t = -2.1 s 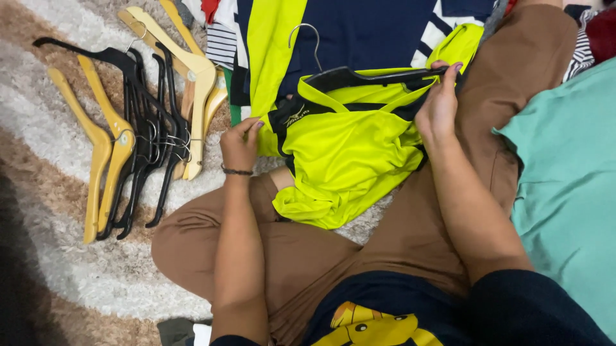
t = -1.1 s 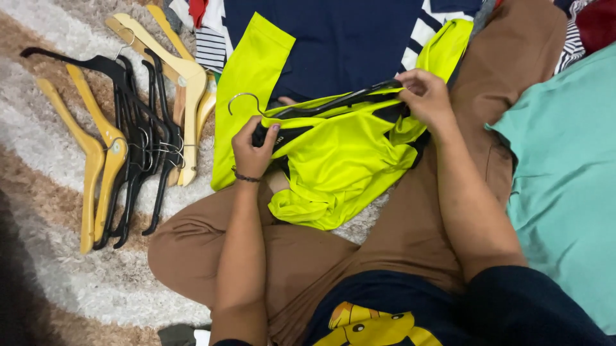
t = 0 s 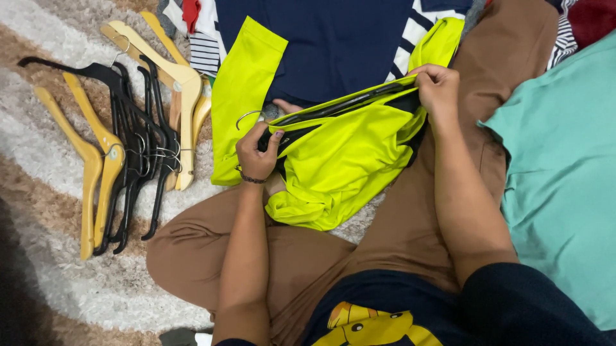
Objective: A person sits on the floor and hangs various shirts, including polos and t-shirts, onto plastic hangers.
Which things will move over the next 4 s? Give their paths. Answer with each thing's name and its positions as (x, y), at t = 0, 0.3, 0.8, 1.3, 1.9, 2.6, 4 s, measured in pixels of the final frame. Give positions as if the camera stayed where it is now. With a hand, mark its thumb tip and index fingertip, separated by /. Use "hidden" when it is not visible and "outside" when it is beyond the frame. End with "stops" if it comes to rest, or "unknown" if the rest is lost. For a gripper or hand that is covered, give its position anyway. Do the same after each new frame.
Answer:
neon yellow long-sleeve jersey: (337, 154) (336, 158) (335, 165) (340, 161) (338, 165) stops
black plastic hanger with metal hook: (287, 120) (292, 122) (292, 121) (289, 118) (327, 94) (312, 101) (326, 97)
left hand: (279, 125)/(277, 134) (287, 129)/(284, 135) (273, 133)/(280, 128) (263, 131)/(272, 128) (252, 133)/(259, 130) (266, 137)/(266, 129) (270, 136)/(265, 116)
right hand: (421, 80)/(409, 72) (402, 86)/(388, 91) (352, 106)/(346, 92) (444, 73)/(432, 65) (406, 91)/(401, 82) (370, 99)/(374, 59) (386, 98)/(381, 90)

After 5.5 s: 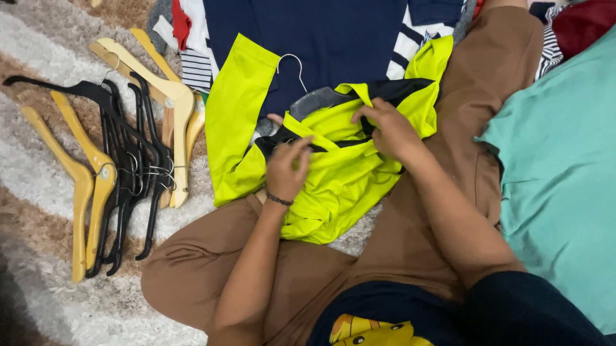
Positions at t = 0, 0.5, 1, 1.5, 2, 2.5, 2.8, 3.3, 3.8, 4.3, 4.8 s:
neon yellow long-sleeve jersey: (337, 171) (334, 174) (330, 164) (330, 165) (329, 173) (333, 169) (337, 169) (333, 168) (332, 165) (330, 152) (355, 124)
black plastic hanger with metal hook: (316, 100) (321, 104) (319, 79) (319, 78) (320, 98) (332, 78) (332, 78) (327, 79) (325, 76) (340, 54) outside
left hand: (305, 153)/(310, 136) (278, 140)/(277, 127) (261, 128)/(261, 127) (291, 142)/(284, 138) (300, 159)/(296, 161) (304, 159)/(301, 161) (295, 147)/(296, 123) (303, 143)/(291, 114) (306, 145)/(290, 114) (263, 127)/(208, 118) (350, 151)/(307, 126)
right hand: (377, 134)/(359, 125) (379, 105)/(374, 89) (386, 87)/(381, 73) (352, 103)/(356, 101) (334, 106)/(333, 85) (344, 75)/(347, 66) (351, 78)/(355, 56) (361, 94)/(358, 79) (363, 85)/(356, 77) (382, 66)/(377, 61) (443, 53)/(451, 32)

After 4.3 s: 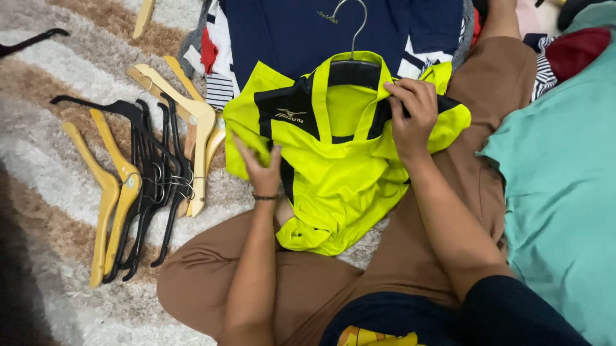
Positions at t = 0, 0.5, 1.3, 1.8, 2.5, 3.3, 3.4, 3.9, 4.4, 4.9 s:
neon yellow long-sleeve jersey: (342, 163) (365, 140) (387, 121) (493, 127) outside outside outside outside outside outside
black plastic hanger with metal hook: (352, 73) (423, 26) (485, 14) outside outside outside outside outside stops
left hand: (280, 142)/(230, 132) (361, 167)/(320, 143) (331, 157)/(322, 133) (450, 136)/(420, 108) (612, 185)/(602, 138) outside outside outside outside outside
right hand: (391, 87)/(386, 82) (446, 76)/(453, 57) (483, 71)/(497, 55) (606, 115)/outside outside outside outside outside outside outside

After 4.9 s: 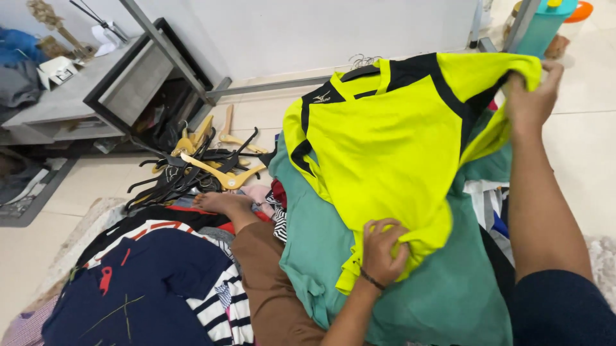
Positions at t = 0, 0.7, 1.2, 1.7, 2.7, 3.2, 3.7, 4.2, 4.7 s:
neon yellow long-sleeve jersey: (390, 154) (386, 171) (385, 169) (385, 170) (395, 164) (397, 173) (407, 179) (407, 184) (398, 179)
left hand: (405, 247)/(408, 234) (416, 261)/(414, 247) (395, 244)/(394, 228) (353, 227)/(338, 220) (313, 200)/(304, 192) (292, 262)/(288, 243) (373, 249)/(363, 245) (344, 246)/(333, 235) (339, 236)/(342, 231)
right hand: (517, 75)/(538, 66) (499, 120)/(466, 119) (471, 170)/(475, 196) (413, 179)/(416, 174) (310, 123)/(309, 121) (316, 118)/(317, 119) (326, 166)/(329, 157) (332, 169)/(332, 164) (442, 192)/(458, 202)

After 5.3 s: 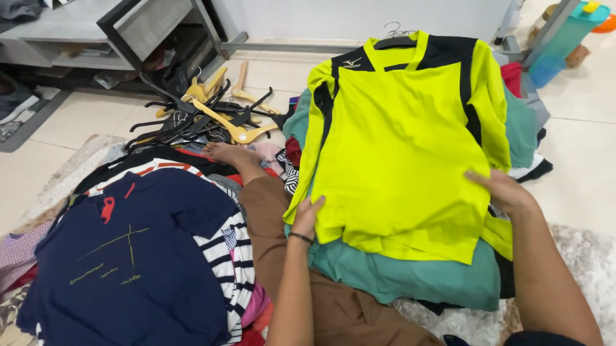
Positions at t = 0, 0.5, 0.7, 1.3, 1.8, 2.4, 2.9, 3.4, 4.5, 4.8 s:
neon yellow long-sleeve jersey: (404, 149) (401, 160) (399, 159) (400, 157) (400, 151) (405, 154) (404, 156) (404, 159) (317, 230) (317, 230)
left hand: (321, 199)/(326, 197) (309, 223)/(302, 209) (337, 194)/(325, 173) (358, 196)/(339, 176) (357, 195)/(341, 176) (342, 203)/(335, 184) (366, 220)/(363, 204) (356, 214)/(342, 192) (344, 212)/(334, 193) (332, 219)/(327, 203)
right hand: (469, 175)/(468, 177) (473, 218)/(482, 212) (446, 173)/(454, 163) (435, 154)/(453, 130) (413, 180)/(423, 159) (418, 201)/(422, 186) (385, 230)/(391, 208) (409, 215)/(420, 196) (407, 211)/(419, 197) (385, 213)/(392, 200)

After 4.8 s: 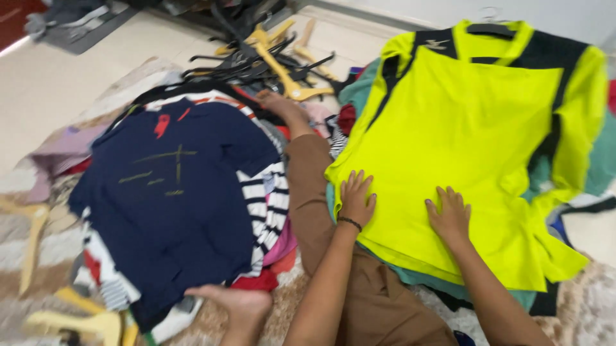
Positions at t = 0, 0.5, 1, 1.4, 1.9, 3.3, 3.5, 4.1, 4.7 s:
navy polo shirt with red placket: (173, 197) (173, 197) (173, 197) (173, 197) (173, 197) (187, 233) (201, 250) (200, 262) (199, 259)
left hand: (374, 193)/(373, 176) (238, 238)/(233, 220) (181, 254)/(153, 245) (172, 259)/(156, 246) (168, 261)/(156, 248) (201, 301)/(206, 308) (232, 323)/(236, 333) (190, 305)/(177, 310) (175, 310)/(175, 314)
right hand: (429, 201)/(438, 190) (282, 190)/(279, 173) (187, 245)/(174, 226) (188, 243)/(173, 228) (188, 240)/(173, 231) (220, 281)/(228, 278) (242, 305)/(250, 301) (217, 262)/(214, 252) (208, 253)/(205, 252)

